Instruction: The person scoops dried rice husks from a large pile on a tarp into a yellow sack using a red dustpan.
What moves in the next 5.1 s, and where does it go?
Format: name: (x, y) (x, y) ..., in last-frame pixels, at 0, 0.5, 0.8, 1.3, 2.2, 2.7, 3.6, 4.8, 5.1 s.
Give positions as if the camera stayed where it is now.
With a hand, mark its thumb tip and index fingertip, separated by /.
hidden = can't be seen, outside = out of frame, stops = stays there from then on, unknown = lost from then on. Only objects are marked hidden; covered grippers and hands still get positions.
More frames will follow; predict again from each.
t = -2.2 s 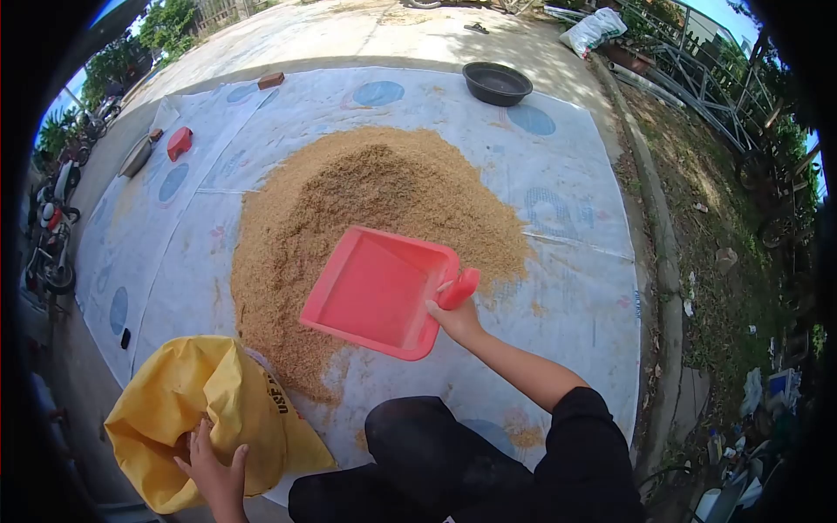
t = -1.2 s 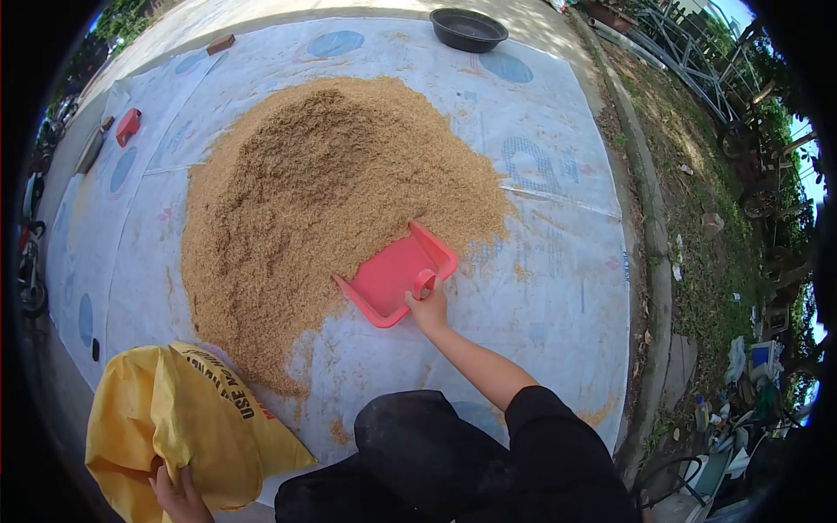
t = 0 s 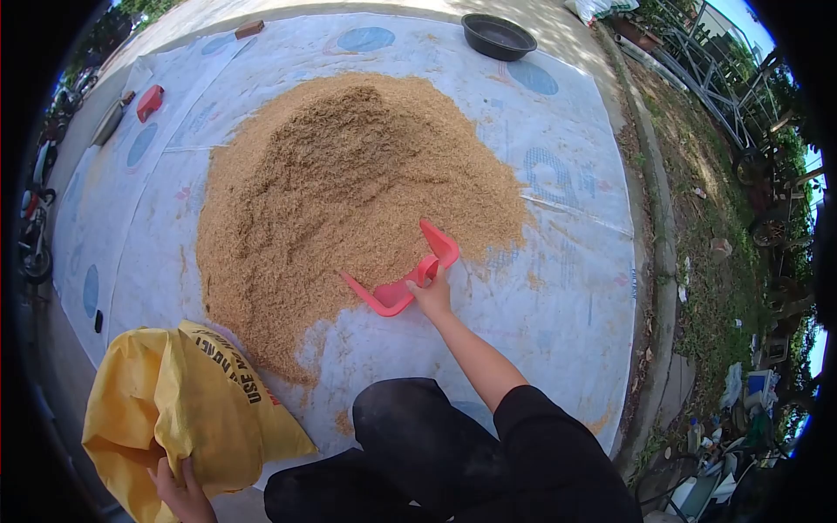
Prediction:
red plastic dustpan: (399, 278) (417, 299) (425, 301) (391, 264) (103, 366) (105, 451) (95, 474) (408, 291) (503, 327)
yellow sack: (180, 412) (176, 418) (178, 416) (174, 427) (129, 486) (142, 522) (134, 503) (158, 440) (188, 409)
left hand: (181, 462)/(175, 458) (202, 475)/(173, 455) (204, 484)/(169, 460) (204, 500)/(159, 468) outside outside outside (200, 488)/(163, 457) (206, 459)/(166, 433)
right hand: (410, 282)/(429, 271) (438, 310)/(453, 296) (457, 335)/(471, 323) (443, 301)/(458, 286) (87, 300)/(83, 271) (73, 402)/(60, 386) unknown

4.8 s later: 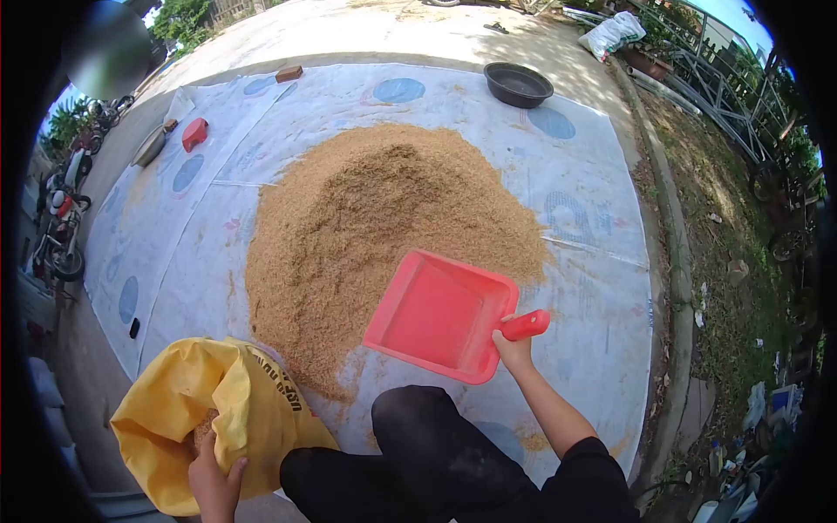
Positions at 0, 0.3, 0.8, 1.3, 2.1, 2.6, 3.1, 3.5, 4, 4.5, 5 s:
red plastic dustpan: (442, 316) (523, 352) (487, 276) (485, 301) (481, 300) (504, 309) (501, 313) (482, 291) (357, 271) (161, 384) (157, 443)
yellow sack: (212, 421) (249, 396) (270, 385) (264, 386) (260, 387) (259, 385) (244, 396) (208, 416) (180, 438) (163, 477) (172, 499)
left hand: (243, 467)/(213, 436) (260, 437)/(224, 414) (269, 420)/(252, 407) (270, 416)/(256, 408) (274, 414)/(264, 405) (265, 416)/(259, 408) (255, 425)/(250, 413) (262, 467)/(223, 429) (234, 485)/(230, 474) (237, 513)/(239, 513) (236, 519)/(239, 519)
right hand: (495, 332)/(504, 321) (549, 379)/(559, 374) (507, 280)/(520, 272) (507, 307)/(519, 300) (503, 308)/(513, 303) (526, 324)/(536, 314) (537, 328)/(544, 324) (529, 319)/(537, 311) (431, 270)/(438, 254) (168, 332)/(159, 311) (137, 396)/(126, 382)

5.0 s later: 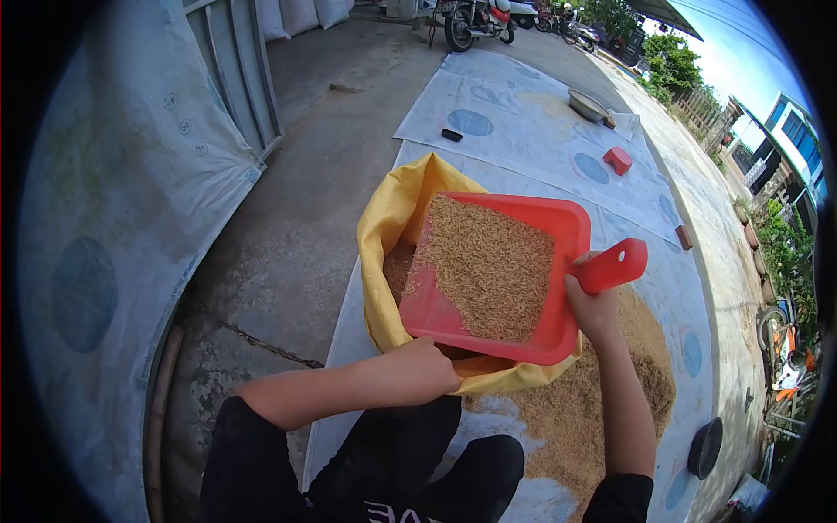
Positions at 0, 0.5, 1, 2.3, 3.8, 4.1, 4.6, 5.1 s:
red plastic dustpan: (497, 276) (491, 261) (495, 249) (531, 512) (554, 458) (553, 456) (540, 477) (555, 464)
yellow sack: (408, 275) (440, 282) (430, 283) (538, 358) (539, 361) (538, 360) (544, 363) (539, 347)
left hand: (431, 386)/(430, 388) (430, 384)/(429, 384) (422, 381)/(425, 382) (511, 384)/(514, 372) (510, 394)/(501, 393) (511, 391)/(501, 387) (516, 399)/(516, 382) (510, 393)/(505, 388)
right hand: (571, 279)/(580, 262) (530, 245)/(540, 222) (530, 240)/(535, 208) outside (549, 470)/(554, 477) (549, 468)/(556, 473) (533, 491)/(539, 496) (539, 494)/(547, 500)

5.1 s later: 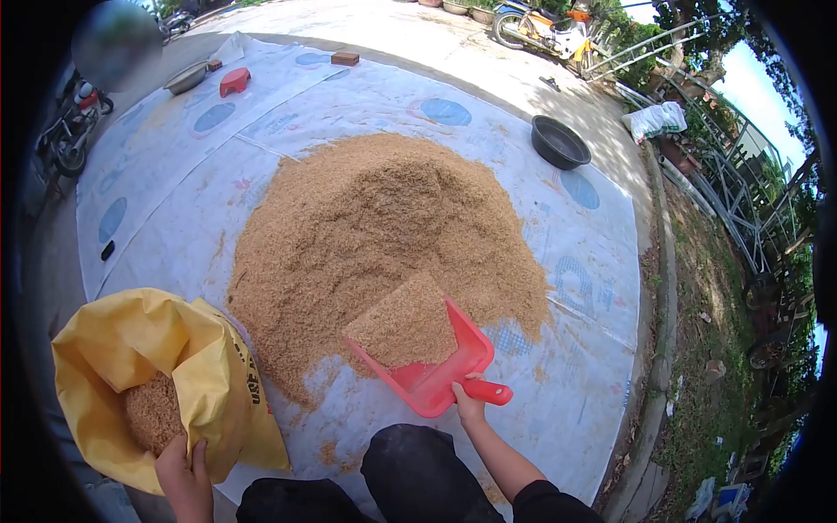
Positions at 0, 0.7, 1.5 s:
red plastic dustpan: (421, 350) (363, 281) (100, 344)
yellow sack: (160, 386) (126, 412) (93, 456)
left hand: (196, 447)/(189, 449) (196, 501)/(170, 471) outside/(163, 521)
right hand: (452, 384)/(465, 377) (434, 310)/(449, 296) (99, 270)/(92, 245)

